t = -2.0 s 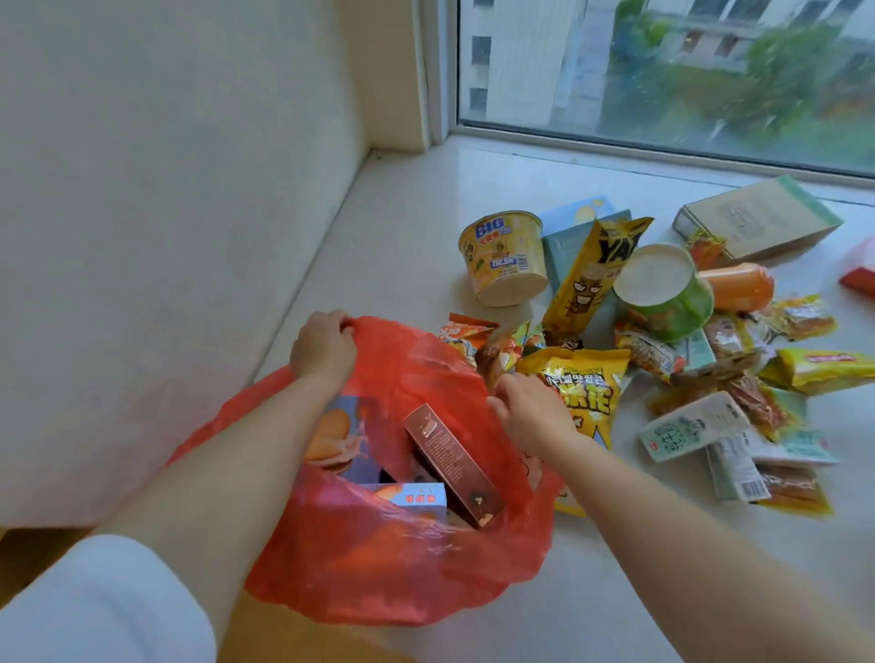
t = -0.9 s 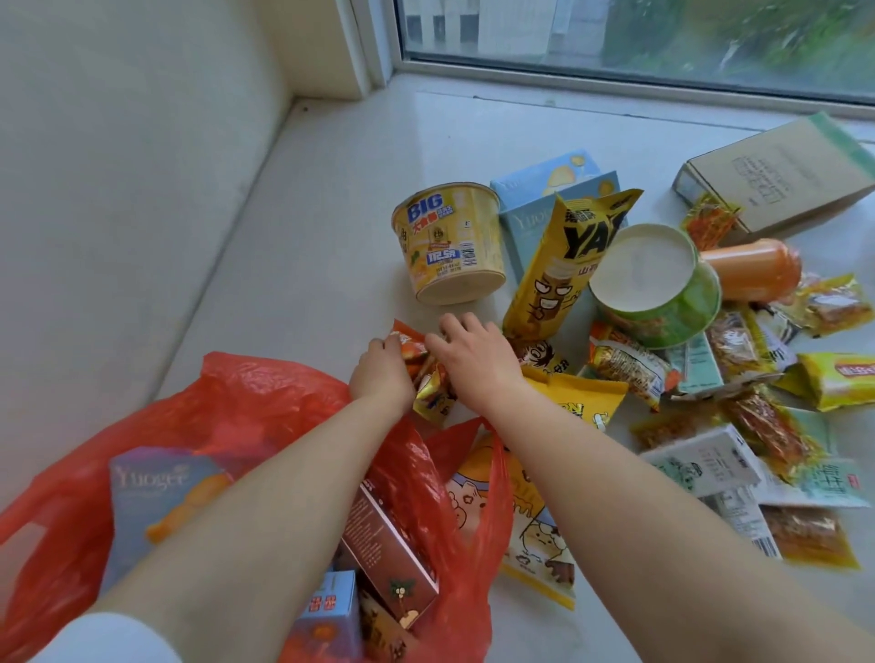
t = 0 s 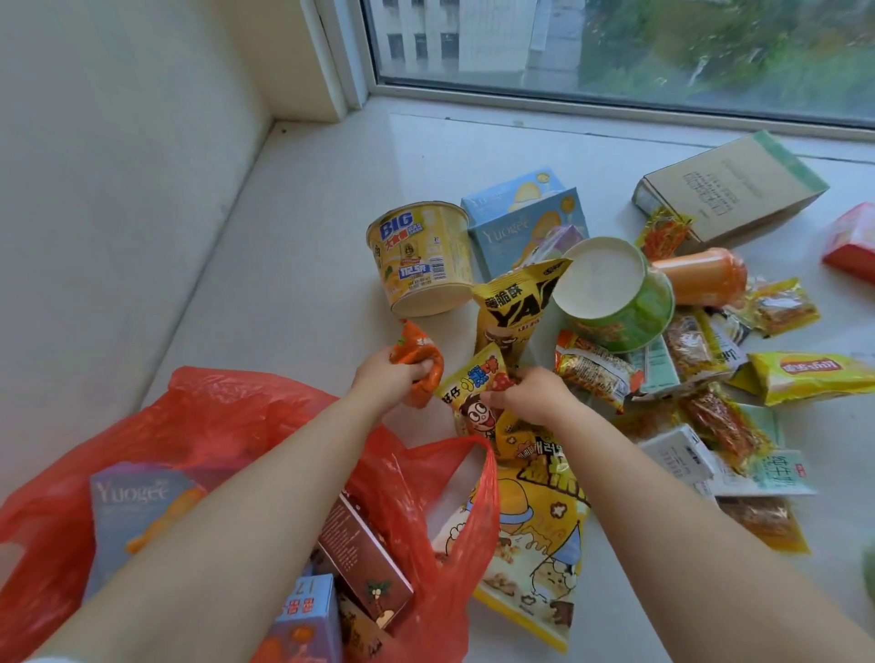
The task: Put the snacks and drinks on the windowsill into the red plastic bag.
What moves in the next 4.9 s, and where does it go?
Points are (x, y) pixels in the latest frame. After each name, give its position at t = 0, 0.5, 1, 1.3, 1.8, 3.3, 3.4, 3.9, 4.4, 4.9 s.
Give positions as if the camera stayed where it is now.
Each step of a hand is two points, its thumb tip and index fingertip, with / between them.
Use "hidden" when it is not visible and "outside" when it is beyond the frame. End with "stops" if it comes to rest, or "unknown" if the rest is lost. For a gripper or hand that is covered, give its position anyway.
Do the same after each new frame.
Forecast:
red plastic bag: (246, 519) (246, 519) (246, 519) (246, 519) (246, 519) (265, 591) (276, 583) (306, 543) (329, 495) (289, 482)
orange snack packet: (418, 361) (392, 357) (241, 395) (122, 468) (194, 532) (268, 475) stops
yellow cartoon snack packets: (474, 390) (449, 386) (364, 435) (232, 489) (253, 576) (396, 480) stops
left hand: (433, 361)/(418, 351) (405, 368)/(389, 351) (254, 430)/(230, 410) (121, 519)/(80, 491) (179, 599)/(161, 534) (90, 561)/(88, 557) (104, 551)/(108, 544) (223, 428)/(239, 444) (158, 336)/(158, 316) (203, 367)/(156, 299)
right hand: (478, 392)/(512, 373) (445, 389)/(476, 365) (364, 445)/(404, 424) (243, 489)/(267, 480) (272, 587)/(292, 550) (314, 528)/(385, 464) (322, 533)/(372, 481) (372, 455)/(405, 446) (460, 418)/(455, 403) (468, 446)/(491, 390)

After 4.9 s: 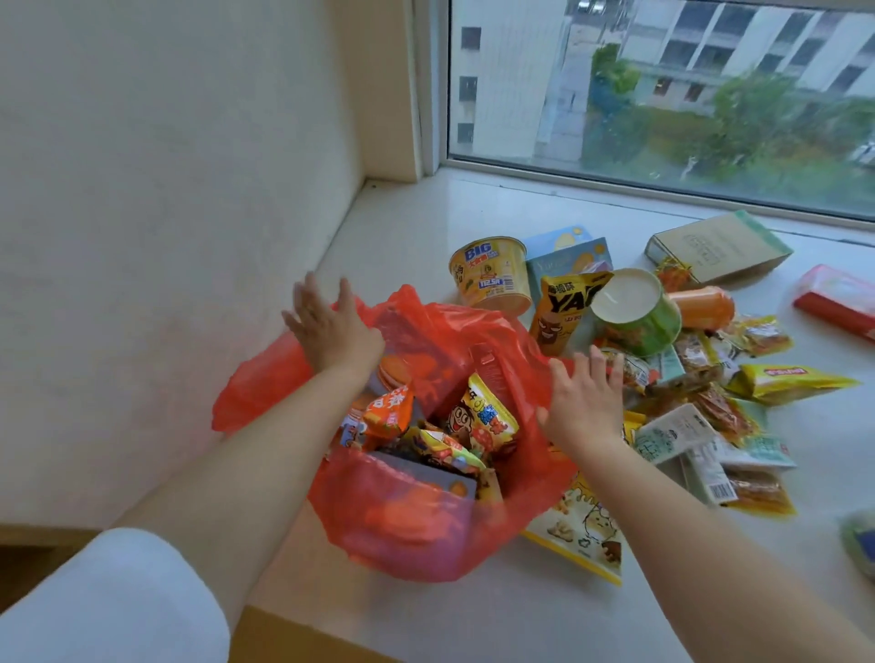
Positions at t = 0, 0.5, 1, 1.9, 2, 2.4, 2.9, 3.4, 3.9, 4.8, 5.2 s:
yellow popcorn bag: (585, 499) (585, 499) (585, 499) (585, 499) (597, 515) (587, 560) (601, 572) (657, 584) (622, 584) (694, 579) (706, 574)
white and green milk carton: (708, 473) (708, 473) (708, 473) (716, 488) (719, 499) (736, 545) (773, 544) (733, 555) (701, 525) (765, 523) (753, 542)
left hand: (364, 325)/(339, 278) (532, 430)/(538, 401) (663, 462)/(630, 415) (612, 495)/(572, 432) (605, 500)/(570, 440) (618, 534)/(606, 495) (631, 569)/(600, 495) (645, 552)/(593, 513) (625, 584)/(534, 572) (685, 583)/(634, 569) (691, 571)/(644, 549)
right hand: (540, 398)/(556, 362) (526, 480)/(518, 482) (698, 486)/(713, 463) (707, 514)/(729, 492) (712, 525)/(728, 497) (756, 561)/(742, 531) (769, 562)/(778, 543) (730, 560)/(707, 525) (701, 554)/(683, 498) (756, 535)/(748, 495) (741, 562)/(743, 525)

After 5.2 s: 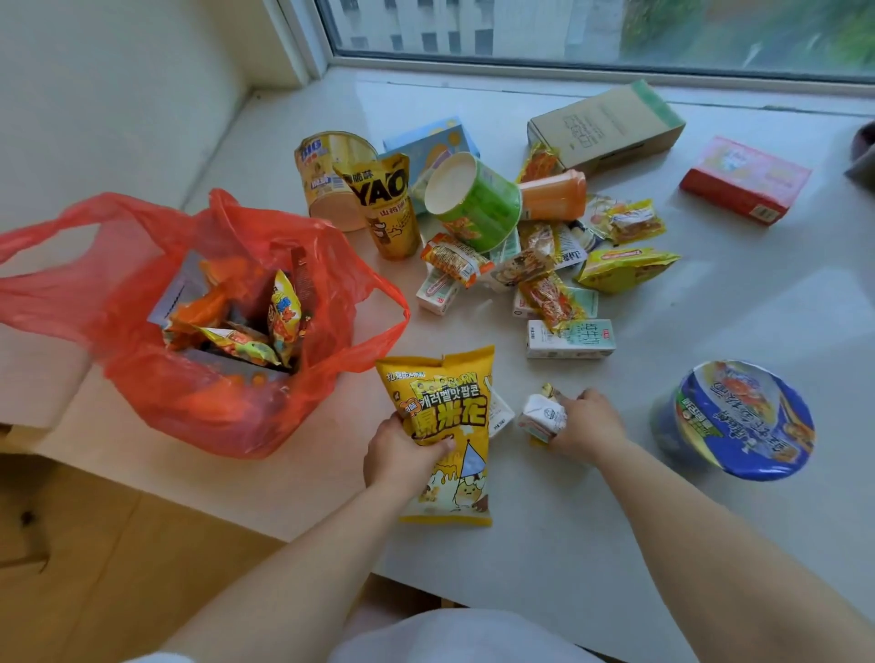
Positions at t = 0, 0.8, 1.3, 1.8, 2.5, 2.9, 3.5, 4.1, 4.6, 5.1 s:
red plastic bag: (226, 325) (226, 325) (226, 325) (226, 325) (226, 325) (226, 325) (226, 325) (224, 343) (227, 335) (227, 335)
yellow popcorn bag: (443, 435) (416, 421) (157, 244) (79, 251) (174, 329) (203, 330) (184, 319) stops
white and green milk carton: (545, 417) (534, 350) (268, 240) (187, 255) (241, 271) (219, 259) (97, 301) (118, 337) (121, 400) (121, 400)
left hand: (455, 438)/(427, 423) (426, 427)/(400, 406) (188, 261)/(159, 246) (67, 278)/(61, 268) (137, 339)/(164, 299) (177, 320)/(201, 285) (123, 367)/(87, 390) (69, 388)/(92, 389) (76, 362)/(27, 328) (198, 318)/(192, 290)
right hand: (530, 435)/(556, 405) (509, 366)/(512, 349) (265, 253)/(271, 232) (191, 259)/(193, 253) (241, 278)/(254, 267) (213, 277)/(234, 267) (98, 314)/(84, 297) (105, 359)/(153, 335) (155, 302)/(162, 304) (308, 297)/(307, 295)

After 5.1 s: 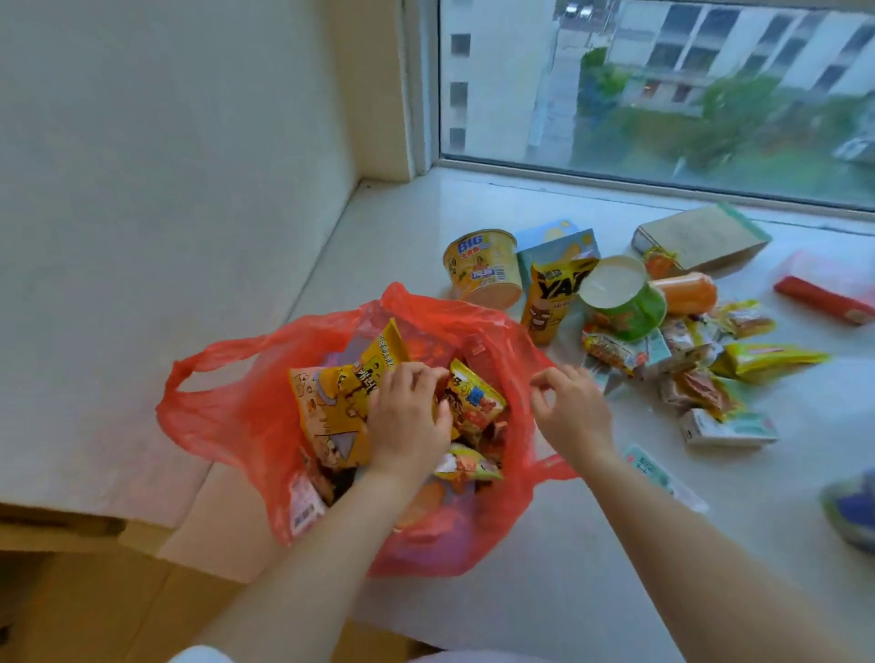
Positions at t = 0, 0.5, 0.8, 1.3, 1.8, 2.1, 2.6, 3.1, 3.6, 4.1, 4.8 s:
white and orange snack packets: (614, 351) (614, 351) (614, 351) (614, 354) (615, 337) (609, 344) (622, 343) (667, 342) (685, 372) (451, 427) (379, 509)
clear orange snack packets: (703, 390) (703, 390) (712, 386) (693, 390) (724, 334) (689, 336) (689, 345) (751, 357) (734, 377) (560, 391) (410, 456)
left hand: (439, 408)/(438, 380) (656, 387)/(654, 358) (676, 379)/(663, 353) (677, 370)/(664, 363) (641, 336)/(609, 346) (630, 340)/(599, 342) (637, 343)/(607, 337) (679, 348)/(647, 327) (695, 379)/(607, 328) (455, 428)/(413, 418) (375, 526)/(367, 459)
right hand: (536, 389)/(529, 386) (718, 415)/(709, 406) (741, 405)/(731, 394) (702, 391)/(722, 379) (722, 332)/(733, 337) (690, 330)/(699, 327) (677, 345)/(695, 346) (741, 356)/(745, 353) (709, 384)/(704, 370) (539, 403)/(544, 383) (434, 478)/(415, 444)

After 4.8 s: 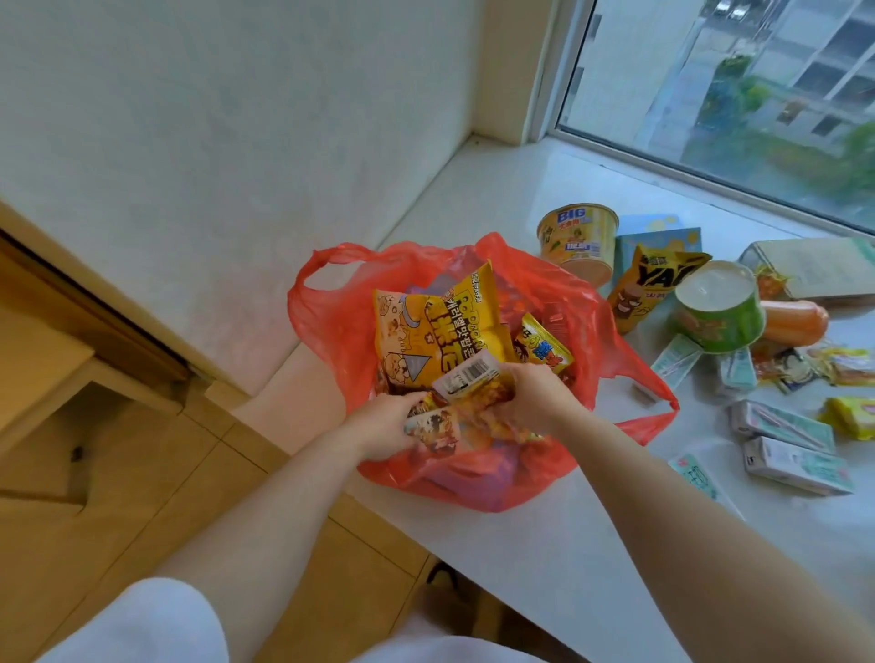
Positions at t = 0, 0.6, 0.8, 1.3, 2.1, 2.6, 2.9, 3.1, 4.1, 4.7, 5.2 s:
white and orange snack packets: (433, 427) (429, 434) (416, 438) stops
clear orange snack packets: (474, 387) (470, 383) (507, 404) stops
dark blue and orange snack packets: (786, 366) (786, 366) (786, 366) (786, 366) (786, 366) (782, 370) (775, 374) (801, 375) (830, 357) (762, 296) (783, 287)
yellow and white snack packets: (845, 365) (845, 365) (845, 365) (845, 365) (845, 365) (818, 357) (816, 362) (851, 370) (861, 359) (853, 341) (848, 348)
left hand: (423, 443)/(427, 385) (434, 419)/(423, 374) (461, 395)/(453, 368) (687, 397)/(696, 369) (806, 386)/(790, 363) (761, 360)/(759, 343) (755, 363)/(745, 347) (804, 355)/(788, 358) (837, 344)/(823, 343) (778, 282)/(746, 281) (792, 283)/(774, 277)
right hand: (490, 413)/(478, 381) (491, 390)/(523, 364) (523, 373)/(541, 359) (760, 422)/(769, 407) outside (854, 365)/(833, 333) (854, 369)/(848, 354) (854, 364)/(868, 373) (862, 346)/outside (867, 331)/(854, 337) (862, 341)/(853, 346)

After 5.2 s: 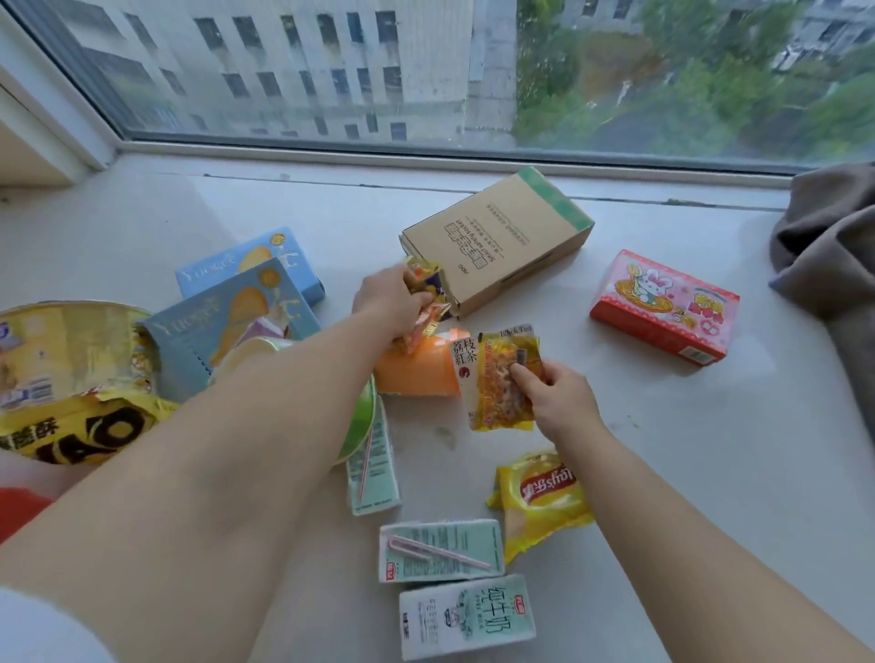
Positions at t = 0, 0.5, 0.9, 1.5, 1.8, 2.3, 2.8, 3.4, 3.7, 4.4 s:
white and green milk carton: (466, 617) (466, 617) (466, 617) (466, 617) (466, 617) (466, 617) (466, 617) (466, 617) (466, 617) outside
dark blue and orange snack packets: (425, 298) (336, 429) outside outside outside outside outside outside stops
yellow and white snack packets: (499, 379) (462, 475) outside outside outside outside outside stops
left hand: (430, 290)/(415, 283) (332, 406)/(312, 407) outside outside outside outside outside outside outside outside
right hand: (513, 360)/(507, 370) (481, 456)/(473, 477) (309, 635)/(309, 621) outside outside outside outside outside outside/(444, 647) outside/(495, 660)

